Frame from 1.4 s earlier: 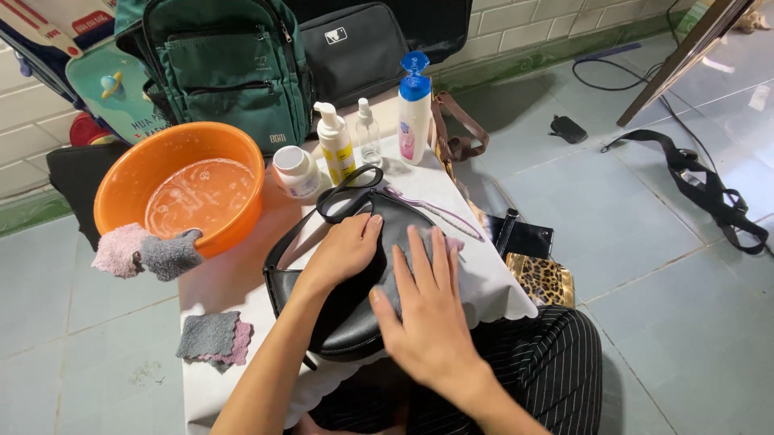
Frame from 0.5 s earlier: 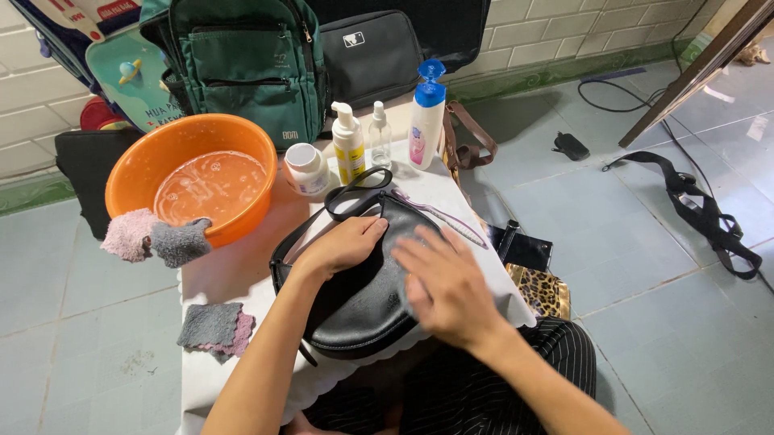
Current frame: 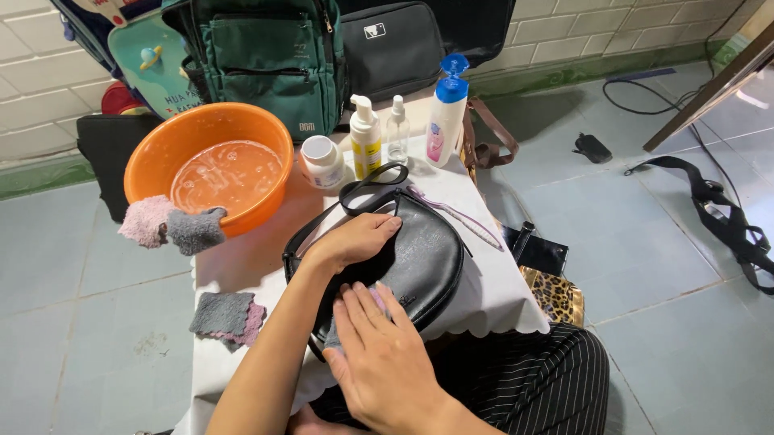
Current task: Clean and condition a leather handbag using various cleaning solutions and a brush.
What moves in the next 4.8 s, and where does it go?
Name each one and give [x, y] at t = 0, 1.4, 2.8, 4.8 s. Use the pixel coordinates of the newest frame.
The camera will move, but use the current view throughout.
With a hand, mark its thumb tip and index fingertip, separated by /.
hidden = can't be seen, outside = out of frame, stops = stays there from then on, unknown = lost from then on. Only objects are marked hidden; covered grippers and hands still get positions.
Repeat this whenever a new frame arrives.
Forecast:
gray and pink cleaning cloth: [357, 317] [309, 310] [361, 347] [250, 203]
left hand: [398, 222]/[394, 243] [398, 222]/[397, 238] [332, 370]/[333, 321] [364, 168]/[353, 146]
right hand: [331, 356]/[341, 303] [311, 373]/[290, 330] [386, 369]/[382, 312] unknown

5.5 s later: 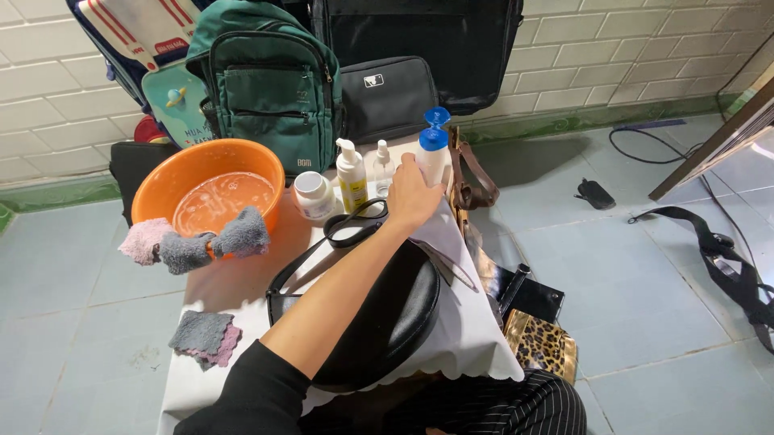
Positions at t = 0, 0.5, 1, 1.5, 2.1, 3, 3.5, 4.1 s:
black leather handbag: [385, 312] [385, 312] [385, 312] [364, 320] stops
white bottle with blue flip cap: [432, 160] [467, 230] [430, 321] [394, 277] [385, 275] [376, 278] [372, 280] [357, 280]
left hand: [442, 188]/[416, 165] [503, 276]/[459, 228] [374, 408]/[337, 316] [291, 391]/[262, 304] [286, 394]/[258, 308] [285, 395]/[261, 308] stops

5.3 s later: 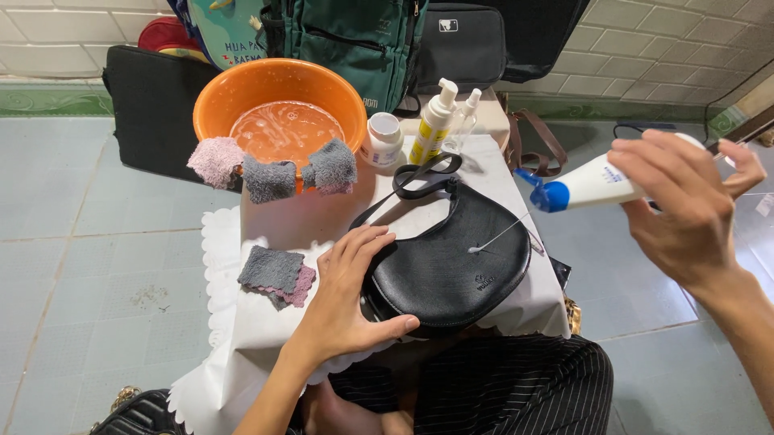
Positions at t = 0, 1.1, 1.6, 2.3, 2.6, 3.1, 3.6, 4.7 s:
white bottle with blue flip cap: [611, 179] [527, 102] [518, 111] stops
pink and white toothbrush: [536, 239] [536, 239] [536, 239] [563, 224] [553, 276] [555, 251] [552, 275] [531, 239]
right hand: [624, 187]/[609, 163] [485, 132]/[493, 117] [513, 160]/[521, 147] [580, 255]/[566, 256] [576, 305]/[568, 285] [557, 292]/[554, 274] [564, 305]/[556, 296] [531, 264]/[531, 259]

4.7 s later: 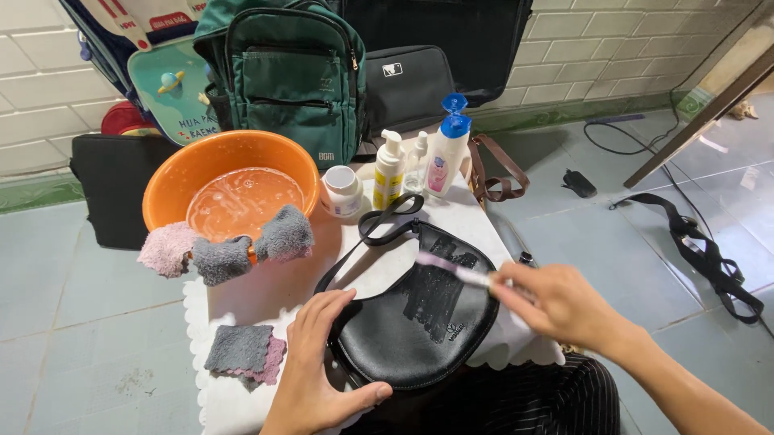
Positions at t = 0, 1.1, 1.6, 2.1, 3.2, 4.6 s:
black leather handbag: [418, 312] [419, 312] [436, 309] [436, 309] [417, 308] [421, 311]
pink and white toothbrush: [478, 278] [503, 276] [531, 272] [525, 299] [536, 316] [534, 330]
right hand: [493, 294]/[494, 287] [516, 307]/[516, 297] [537, 299]/[536, 285] [534, 309]/[529, 296] [549, 364]/[541, 346] [550, 359]/[551, 341]

